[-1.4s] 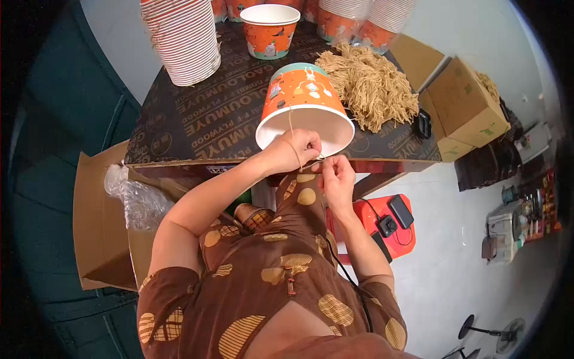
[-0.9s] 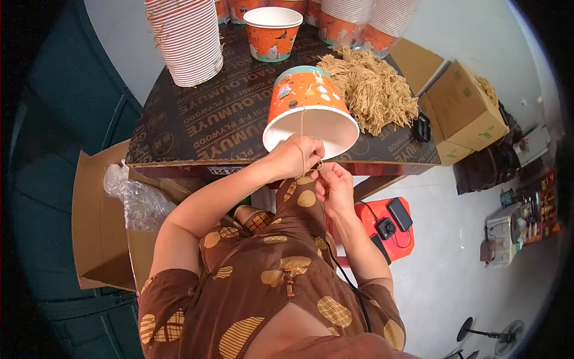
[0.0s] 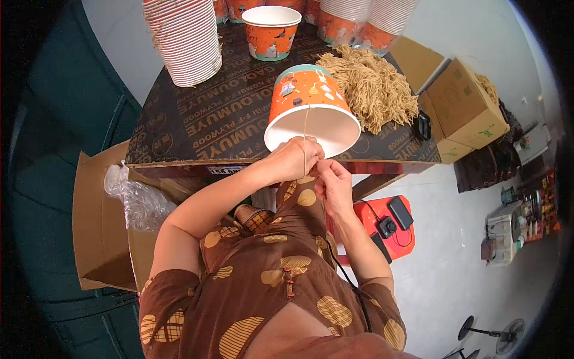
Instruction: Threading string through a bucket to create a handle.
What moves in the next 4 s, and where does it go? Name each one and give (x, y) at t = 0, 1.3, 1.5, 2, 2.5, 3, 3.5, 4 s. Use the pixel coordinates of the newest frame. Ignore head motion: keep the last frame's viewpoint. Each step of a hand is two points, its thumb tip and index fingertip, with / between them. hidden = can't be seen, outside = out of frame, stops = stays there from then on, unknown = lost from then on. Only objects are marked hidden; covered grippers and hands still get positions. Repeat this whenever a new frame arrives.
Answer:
right hand: (322, 162)/(316, 167) (335, 161)/(337, 160) (336, 162)/(339, 159) (326, 168)/(329, 165) (321, 163)/(326, 161) (320, 162)/(325, 161) (321, 161)/(324, 156) (319, 164)/(321, 157)

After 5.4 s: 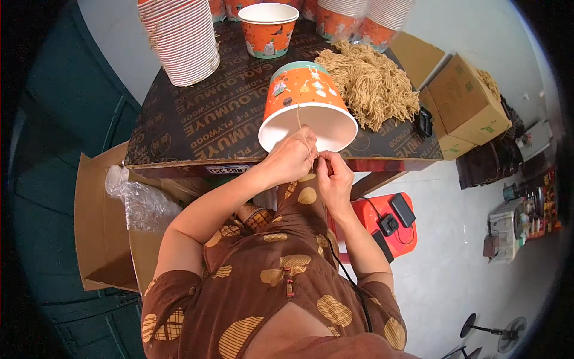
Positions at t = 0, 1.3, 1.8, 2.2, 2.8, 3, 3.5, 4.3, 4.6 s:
orange Halloween paper bucket: (307, 106) (306, 105) (305, 106) (304, 106) (301, 128) (290, 151) (163, 106) outside outside
tan twine string: (307, 145) (309, 147) (312, 148) (306, 146) (286, 205) (276, 231) (251, 148) hidden hidden
left hand: (312, 153)/(310, 153) (307, 151)/(308, 153) (311, 151)/(309, 149) (310, 148)/(309, 146) (251, 140)/(212, 96) (268, 188)/(226, 108) (130, 135)/(84, 119) unknown
right hand: (321, 160)/(322, 155) (331, 170)/(332, 168) (326, 175)/(328, 173) (331, 167)/(334, 167) (339, 155)/(339, 147) (324, 166)/(330, 154) (339, 174)/(334, 159) (385, 169)/(376, 164) (384, 170)/(377, 166)

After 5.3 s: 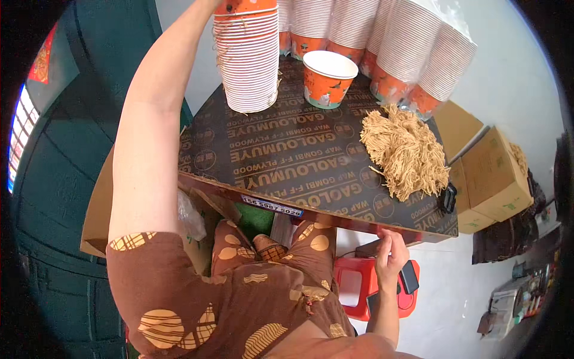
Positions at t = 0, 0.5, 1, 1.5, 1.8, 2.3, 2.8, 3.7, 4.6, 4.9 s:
orange Halloween paper bucket: (330, 65) (330, 65) (330, 65) (332, 64) (330, 86) (352, 157) (347, 148) (325, 105) (322, 93) (322, 93)
orange Halloween paper bucket: (326, 89) (326, 89) (326, 89) (332, 93) (331, 120) (339, 201) (342, 194) (327, 147) (318, 119) (318, 119)
left hand: outside outside (317, 76)/(317, 72) (322, 82)/(324, 81) (325, 106)/(326, 102) (331, 192)/(325, 182) (338, 183)/(320, 175) (330, 134)/(326, 128) (93, 189)/(127, 76) (292, 76)/(290, 75)
right hand: (388, 237)/(383, 232) (381, 234)/(378, 231) (390, 209)/(389, 207) (390, 199)/(386, 199) (391, 200)/(386, 200) (374, 204)/(403, 176) (351, 209)/(379, 186) (366, 216)/(376, 199) (472, 295)/(472, 261) (417, 220)/(410, 214)

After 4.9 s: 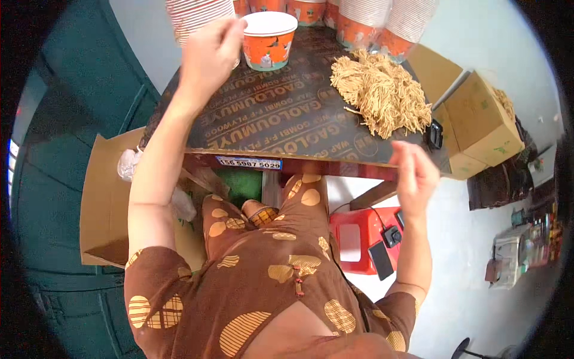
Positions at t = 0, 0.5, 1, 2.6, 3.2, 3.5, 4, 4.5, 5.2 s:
orange Halloween paper bucket: (269, 23) (266, 23) (310, 98) (322, 153) (333, 162) (345, 171) (415, 147) (398, 146) (349, 127)
orange Halloween paper bucket: (268, 50) (268, 50) (287, 65) (311, 111) (311, 104) (310, 100) (272, 72) (289, 41) (294, 35)
left hand: (240, 23)/(241, 25) (255, 29)/(251, 40) (275, 98)/(264, 106) (336, 123)/(344, 109) (327, 125)/(337, 100) (311, 112)/(325, 88) (239, 53)/(240, 62) (264, 32)/(259, 38) (259, 102)/(258, 100)
right hand: (403, 150)/(394, 146) (345, 171)/(341, 170) (351, 153)/(355, 144) (365, 154)/(366, 152) (368, 171)/(368, 166) (380, 172)/(372, 169) (422, 179)/(417, 177) (413, 176)/(405, 174) (384, 131)/(375, 130)

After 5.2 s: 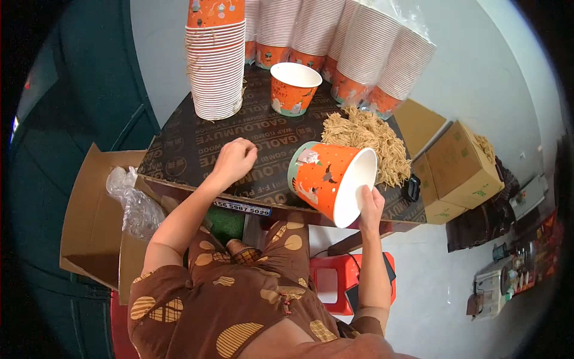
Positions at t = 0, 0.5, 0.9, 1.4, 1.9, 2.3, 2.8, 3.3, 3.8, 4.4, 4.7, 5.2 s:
orange Halloween paper bucket: (334, 181) (333, 177) (332, 176) (334, 177) (335, 177) (335, 177) (334, 178) (330, 178) (329, 178) (328, 181) (325, 182) (319, 171)
left hand: (255, 151)/(254, 148) (235, 150)/(238, 152) (235, 149)/(238, 151) (235, 150)/(238, 152) (237, 150)/(238, 151) (237, 150)/(239, 152) (234, 149)/(237, 152) (233, 148)/(237, 152) (231, 147)/(235, 152) (234, 150)/(236, 153) (235, 152)/(235, 154) (282, 198)/(269, 141)
right hand: (365, 186)/(357, 185) (358, 182)/(351, 179) (358, 181)/(351, 179) (358, 182)/(351, 178) (359, 181)/(352, 177) (359, 181)/(353, 178) (359, 181)/(352, 179) (356, 180)/(348, 178) (354, 181)/(347, 180) (355, 182)/(347, 182) (354, 184)/(346, 187) (347, 182)/(341, 191)

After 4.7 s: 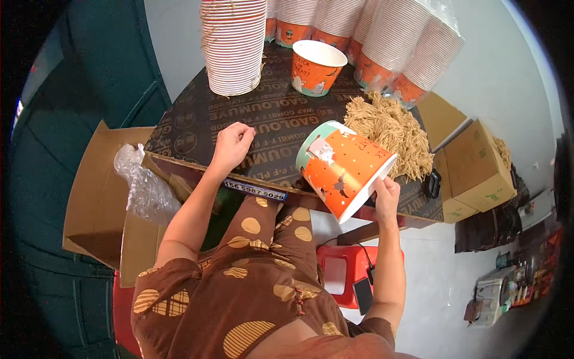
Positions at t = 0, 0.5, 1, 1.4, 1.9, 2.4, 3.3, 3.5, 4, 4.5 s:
orange Halloween paper bucket: (345, 169) (339, 157) (323, 155) (310, 143) (302, 123) (304, 123) (305, 123) (304, 123) (302, 122) (298, 119)
tan twine string: hidden hidden hidden hidden hidden hidden hidden hidden (353, 206) (306, 236)
left hand: (250, 131)/(250, 133) (300, 184)/(289, 120) (290, 168)/(278, 109) (272, 137)/(276, 109) (281, 152)/(259, 120) (281, 151)/(262, 124) (284, 147)/(267, 124) (285, 147)/(265, 124) (283, 145)/(269, 125) (278, 142)/(284, 138)
right hand: (375, 174)/(367, 176) (369, 171)/(361, 180) (360, 166)/(356, 164) (354, 164)/(357, 152) (402, 174)/(403, 172) (401, 138)/(400, 132) (392, 137)/(391, 134) (390, 143)/(390, 141) (312, 234)/(315, 232) (310, 234)/(314, 234)

